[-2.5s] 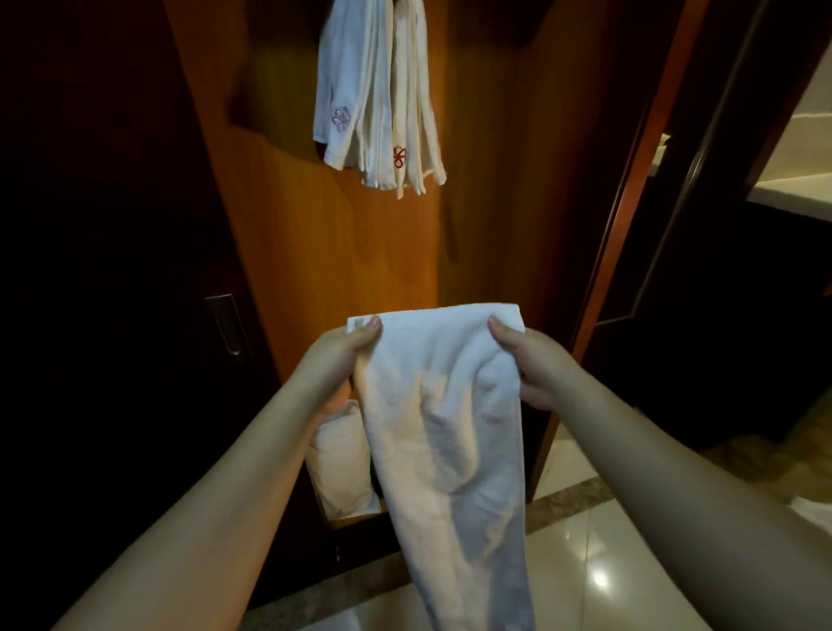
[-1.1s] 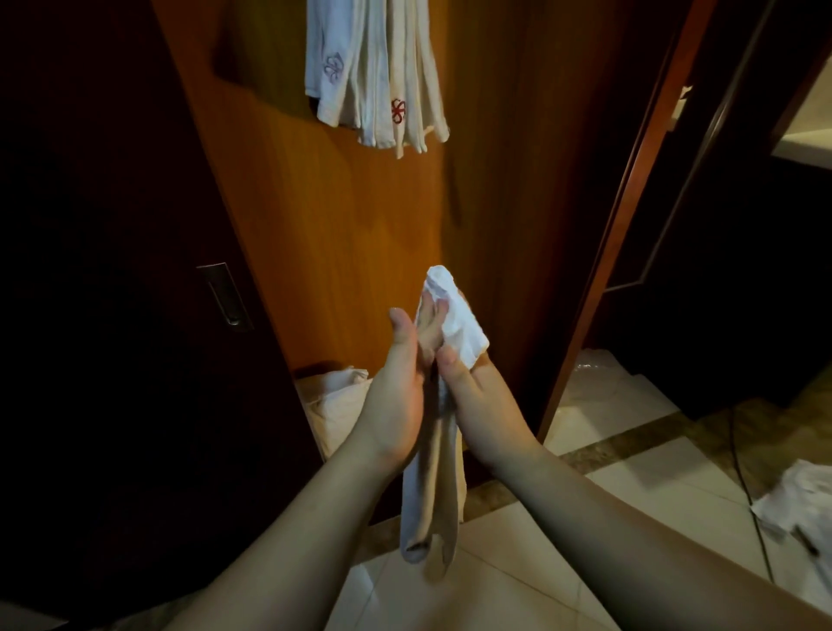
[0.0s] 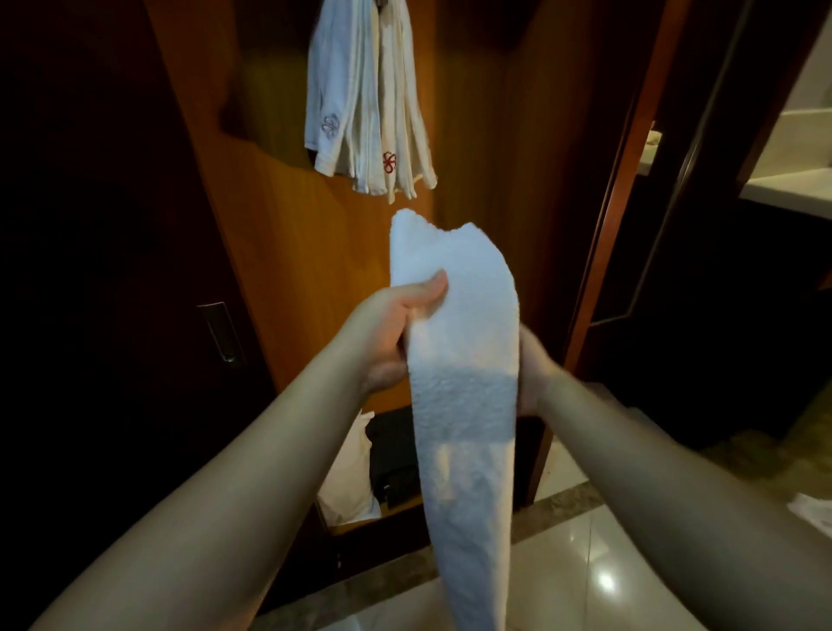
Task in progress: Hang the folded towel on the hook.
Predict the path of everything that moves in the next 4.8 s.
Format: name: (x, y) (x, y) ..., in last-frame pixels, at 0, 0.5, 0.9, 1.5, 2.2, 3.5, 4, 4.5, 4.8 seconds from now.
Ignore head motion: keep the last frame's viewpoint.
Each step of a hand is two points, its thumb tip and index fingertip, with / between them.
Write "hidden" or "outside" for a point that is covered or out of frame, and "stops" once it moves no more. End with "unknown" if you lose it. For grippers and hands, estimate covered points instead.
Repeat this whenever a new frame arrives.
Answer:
white towel with red flower: (463, 403) (419, 392) (436, 388) (441, 375) (440, 294) (478, 157) (509, 210) (481, 230) (477, 250)
left hand: (453, 285)/(455, 288) (401, 241)/(393, 246) (393, 214)/(397, 218) (398, 213)/(420, 235) (380, 308)/(398, 342) (400, 320)/(397, 294) (308, 333)/(309, 331) (307, 325)/(302, 300) (271, 322)/(273, 310)
right hand: (491, 297)/(445, 329) (442, 396)/(431, 400) (485, 366)/(450, 370) (488, 384)/(434, 382) (466, 211)/(422, 232) (520, 76)/(504, 110) (578, 144)/(575, 162) (592, 163)/(577, 181) (587, 201)/(567, 211)

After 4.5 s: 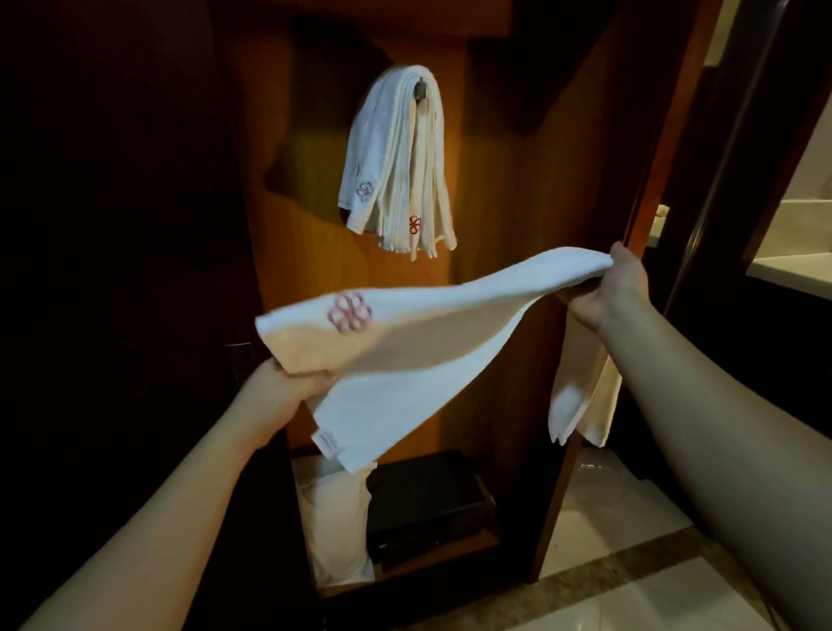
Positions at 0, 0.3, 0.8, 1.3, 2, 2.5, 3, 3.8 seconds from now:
white towel with red flower: (501, 297) (493, 316) (494, 332) (498, 325) (446, 228) (410, 149) (427, 134) (436, 37)
left hand: (332, 373)/(330, 349) (299, 368)/(305, 357) (301, 370)/(317, 353) (335, 428)/(321, 417) (373, 371)/(390, 386) (445, 245)/(464, 267) (370, 158)/(382, 171) (393, 33)/(393, 52)
right hand: (604, 244)/(590, 257) (599, 276)/(580, 283) (606, 287)/(584, 288) (598, 278)/(570, 280) (483, 170)/(457, 200) (460, 84)/(431, 122) (511, 126)/(517, 154) (482, 34)/(481, 55)

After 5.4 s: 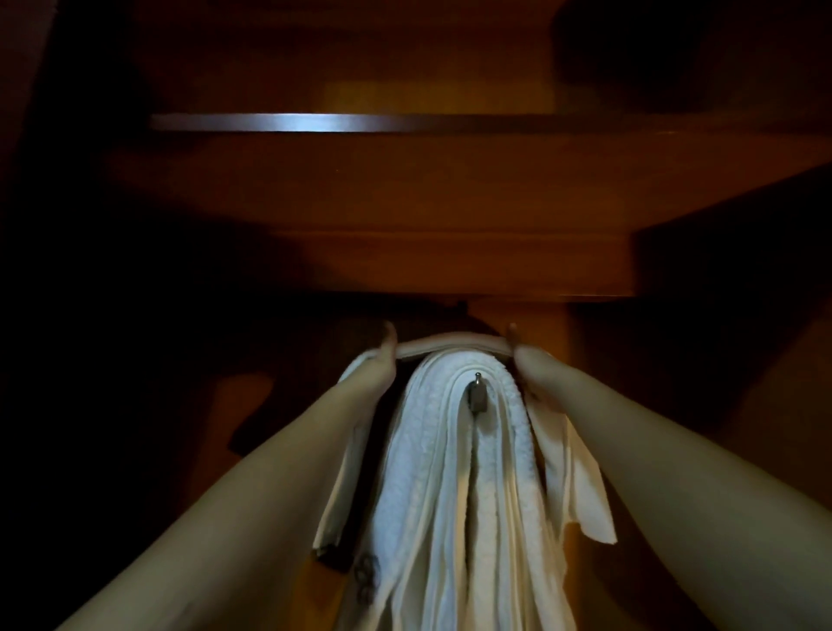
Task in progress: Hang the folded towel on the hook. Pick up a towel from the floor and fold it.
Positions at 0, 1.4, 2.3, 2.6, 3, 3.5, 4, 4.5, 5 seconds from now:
white towel with red flower: (452, 342) (356, 468) stops
left hand: (390, 318)/(397, 351) outside unknown

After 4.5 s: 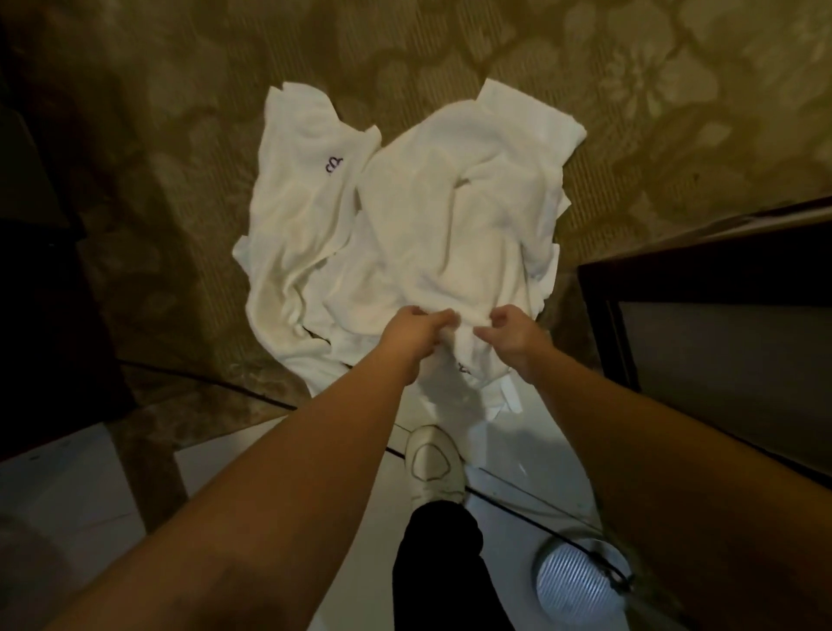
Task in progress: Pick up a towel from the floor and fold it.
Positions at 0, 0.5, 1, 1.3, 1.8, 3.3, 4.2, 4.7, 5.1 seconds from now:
white towel with red flower: (458, 228) (453, 234) (423, 465) hidden hidden hidden hidden hidden hidden
left hand: (455, 314)/(441, 323) (486, 356)/(476, 360) outside/(363, 580) unknown
right hand: (474, 329)/(488, 319) (495, 328)/(479, 324) unknown

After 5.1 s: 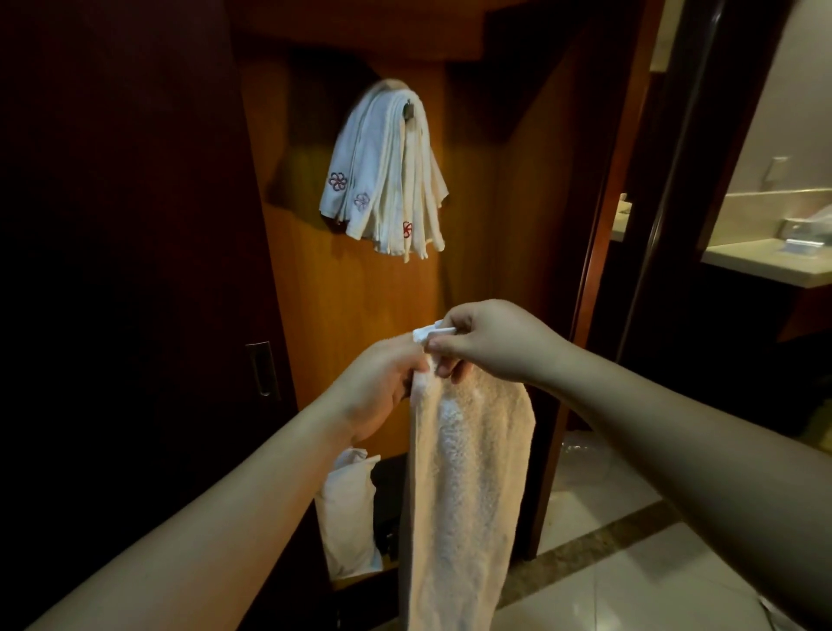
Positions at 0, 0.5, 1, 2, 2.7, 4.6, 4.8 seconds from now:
white towel with red flower: (465, 481) (423, 478) (425, 462) (465, 456) (478, 496) hidden (486, 494)
left hand: (429, 363)/(454, 352) (404, 351)/(430, 344) (382, 342)/(401, 329) (399, 315)/(423, 315) (420, 380)/(429, 370) unknown
right hand: (422, 341)/(429, 350) (492, 432)/(484, 431) (497, 349)/(505, 345) (522, 358)/(498, 355) (521, 368)/(506, 373) unknown

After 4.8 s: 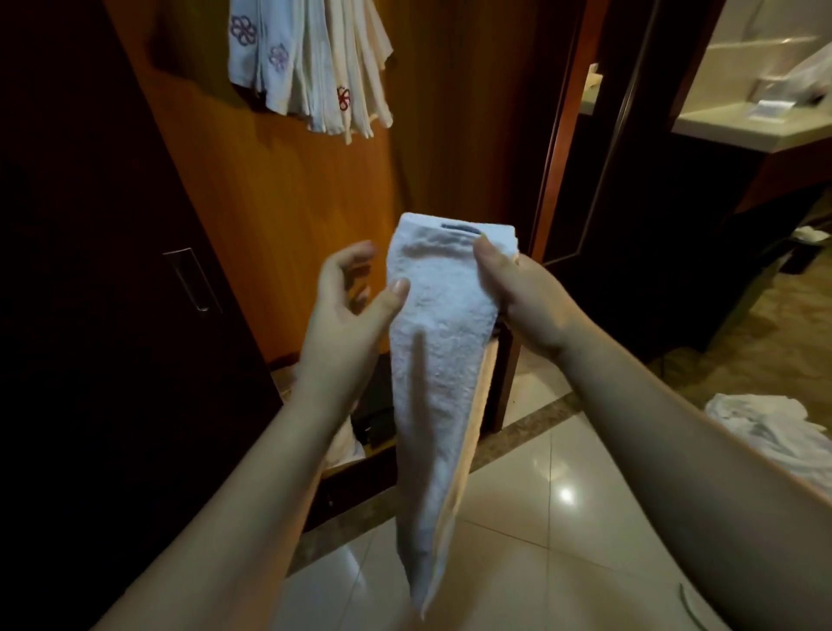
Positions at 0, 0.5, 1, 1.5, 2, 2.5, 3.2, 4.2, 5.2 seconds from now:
white towel with red flower: (442, 384) (467, 366) (422, 322) (416, 308) (421, 309) (422, 334) (445, 350) (444, 165) (481, 168)
left hand: (414, 277)/(388, 246) (461, 271)/(475, 263) (406, 179)/(408, 187) (399, 152)/(404, 152) (380, 127)/(385, 135) (394, 146)/(384, 168) (377, 219)/(386, 235) (424, 258)/(390, 227) (301, 280)/(302, 278)
right hand: (464, 234)/(435, 268) (495, 97)/(425, 136) (472, 311)/(452, 307) (442, 316)/(442, 315) (450, 308)/(451, 282) (433, 370)/(416, 354) (445, 276)/(420, 298) (448, 58)/(429, 113) (559, 73)/(549, 102)

